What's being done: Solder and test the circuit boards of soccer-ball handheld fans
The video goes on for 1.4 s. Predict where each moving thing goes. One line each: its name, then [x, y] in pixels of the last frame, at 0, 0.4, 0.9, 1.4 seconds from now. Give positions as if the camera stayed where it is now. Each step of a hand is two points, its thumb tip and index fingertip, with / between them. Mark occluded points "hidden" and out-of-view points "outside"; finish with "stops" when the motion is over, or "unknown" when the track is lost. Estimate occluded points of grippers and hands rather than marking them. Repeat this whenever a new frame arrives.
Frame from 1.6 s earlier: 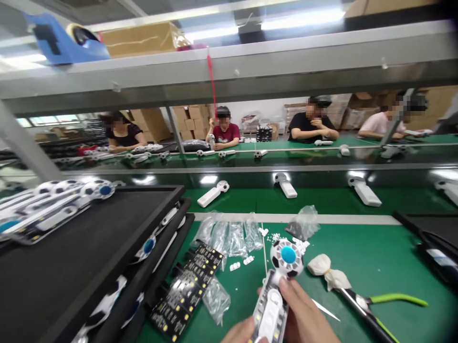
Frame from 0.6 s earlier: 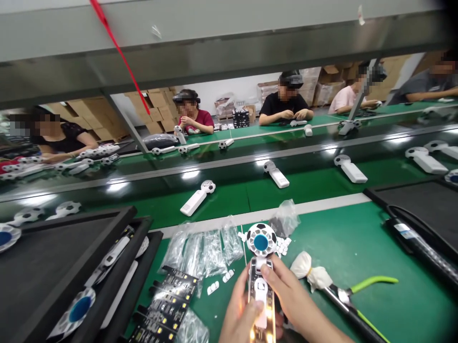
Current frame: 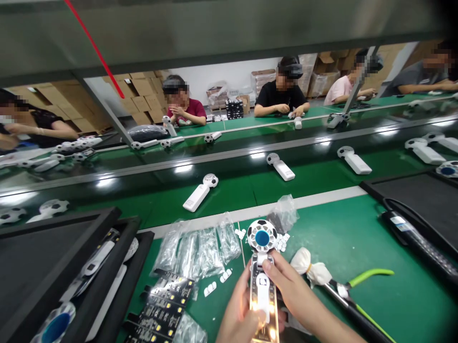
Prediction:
left hand: [268, 308]/[254, 264] [256, 299]/[251, 267] [254, 303]/[250, 266] [250, 304]/[249, 264]
right hand: [264, 261]/[256, 262] [259, 269]/[255, 273] [259, 270]/[252, 266] [257, 272]/[251, 272]

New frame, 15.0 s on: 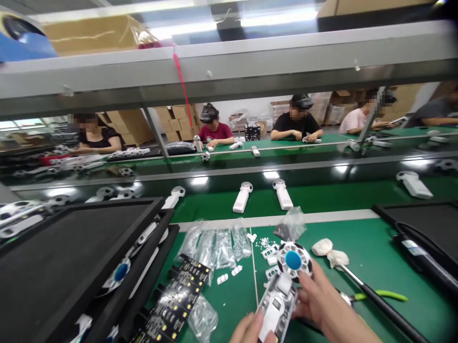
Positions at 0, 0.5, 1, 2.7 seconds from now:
soccer-ball handheld fan: [282, 292] [257, 280] [255, 270] [249, 270]
right hand: [306, 264]/[299, 251] [258, 251]/[257, 233] [255, 242]/[254, 229] [252, 244]/[253, 231]

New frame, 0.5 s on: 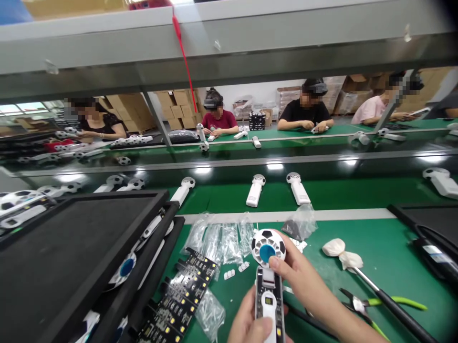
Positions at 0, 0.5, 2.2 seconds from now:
soccer-ball handheld fan: [268, 284] [266, 272] [259, 271]
right hand: [270, 254]/[267, 233] [266, 243]/[263, 227] [262, 245]/[262, 228]

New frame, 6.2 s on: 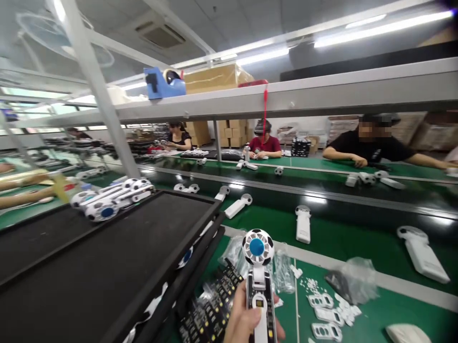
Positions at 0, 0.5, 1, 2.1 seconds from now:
soccer-ball handheld fan: [259, 286] [284, 290] [307, 313] [310, 325]
left hand: [260, 300]/[266, 287] [283, 304]/[279, 286] unknown

